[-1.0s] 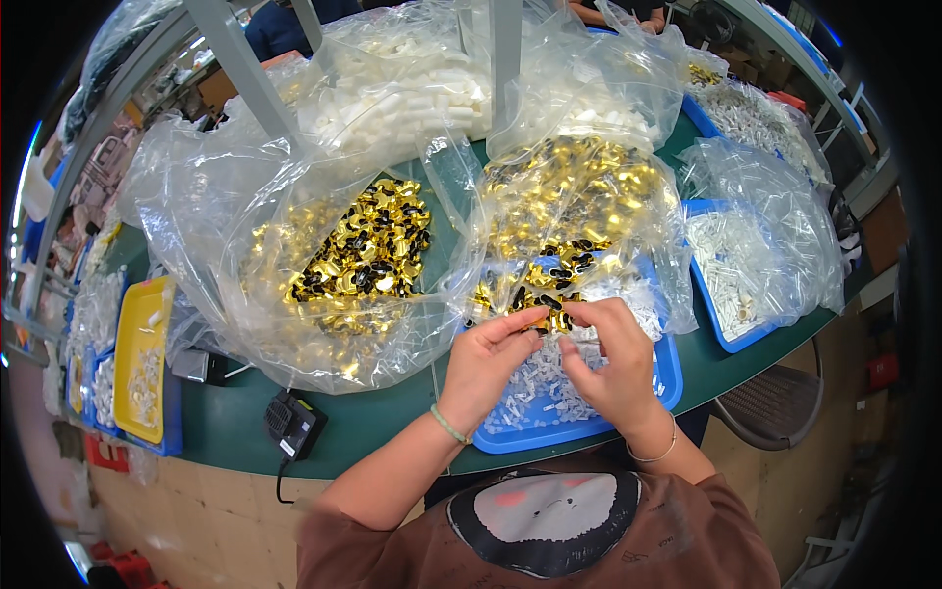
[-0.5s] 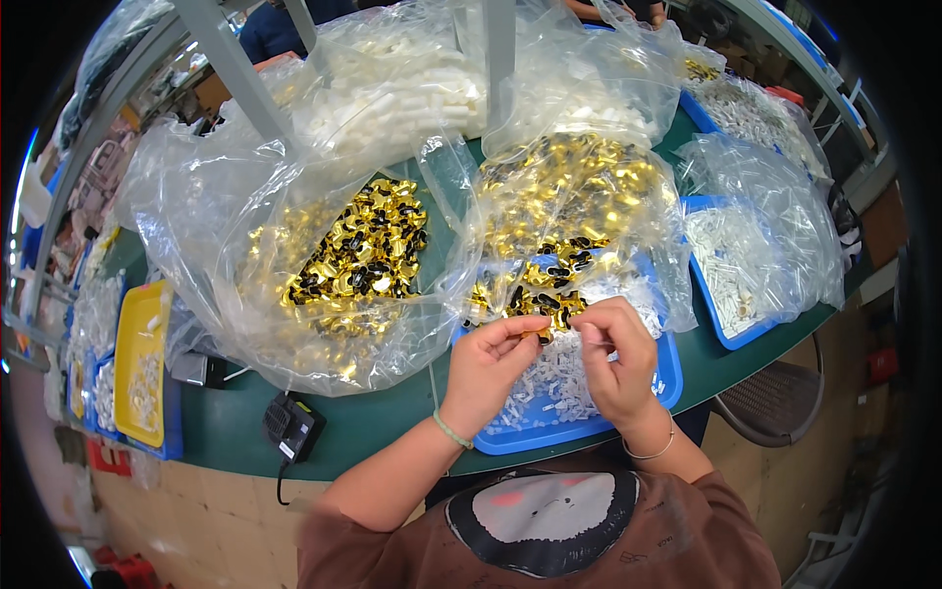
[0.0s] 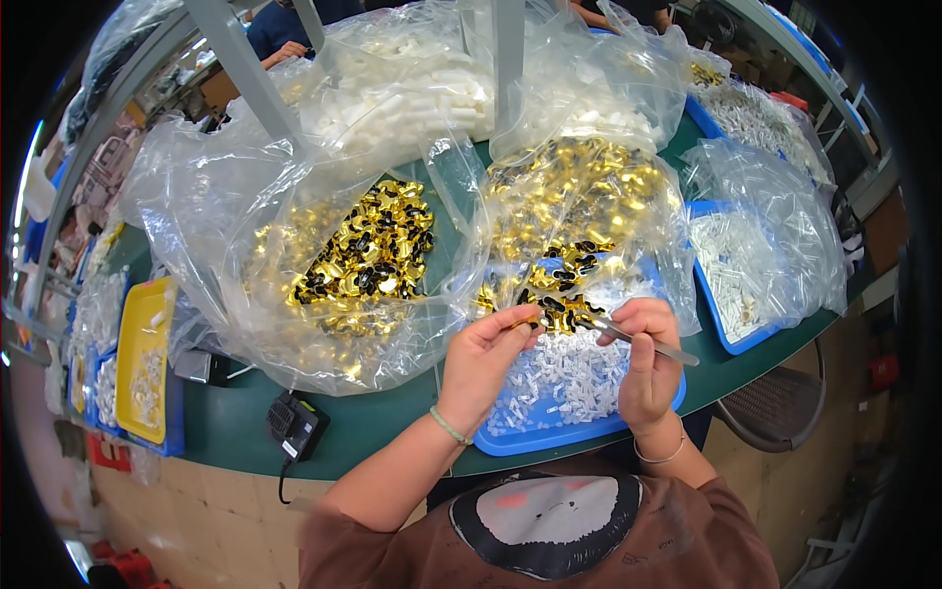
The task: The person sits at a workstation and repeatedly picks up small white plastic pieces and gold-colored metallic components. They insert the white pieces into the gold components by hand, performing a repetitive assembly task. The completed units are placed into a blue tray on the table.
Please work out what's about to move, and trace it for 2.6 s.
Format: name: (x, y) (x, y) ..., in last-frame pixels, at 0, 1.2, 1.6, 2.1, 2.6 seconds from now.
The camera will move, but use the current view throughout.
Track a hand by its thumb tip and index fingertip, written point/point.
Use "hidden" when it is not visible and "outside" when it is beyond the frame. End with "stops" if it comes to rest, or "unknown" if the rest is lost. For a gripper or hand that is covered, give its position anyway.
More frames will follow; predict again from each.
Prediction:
small gold metallic component: (533, 322) (533, 316) (540, 323) (542, 326) (550, 331)
metal tweezers: (642, 342) hidden (594, 344) (594, 337) (593, 326)
left hand: (528, 333)/(533, 309) (520, 323)/(530, 307) (526, 329)/(540, 313) (528, 331)/(541, 315) (534, 338)/(547, 322)
right hand: (637, 333)/(624, 332) (544, 399)/(547, 388) (560, 343)/(563, 338) stops

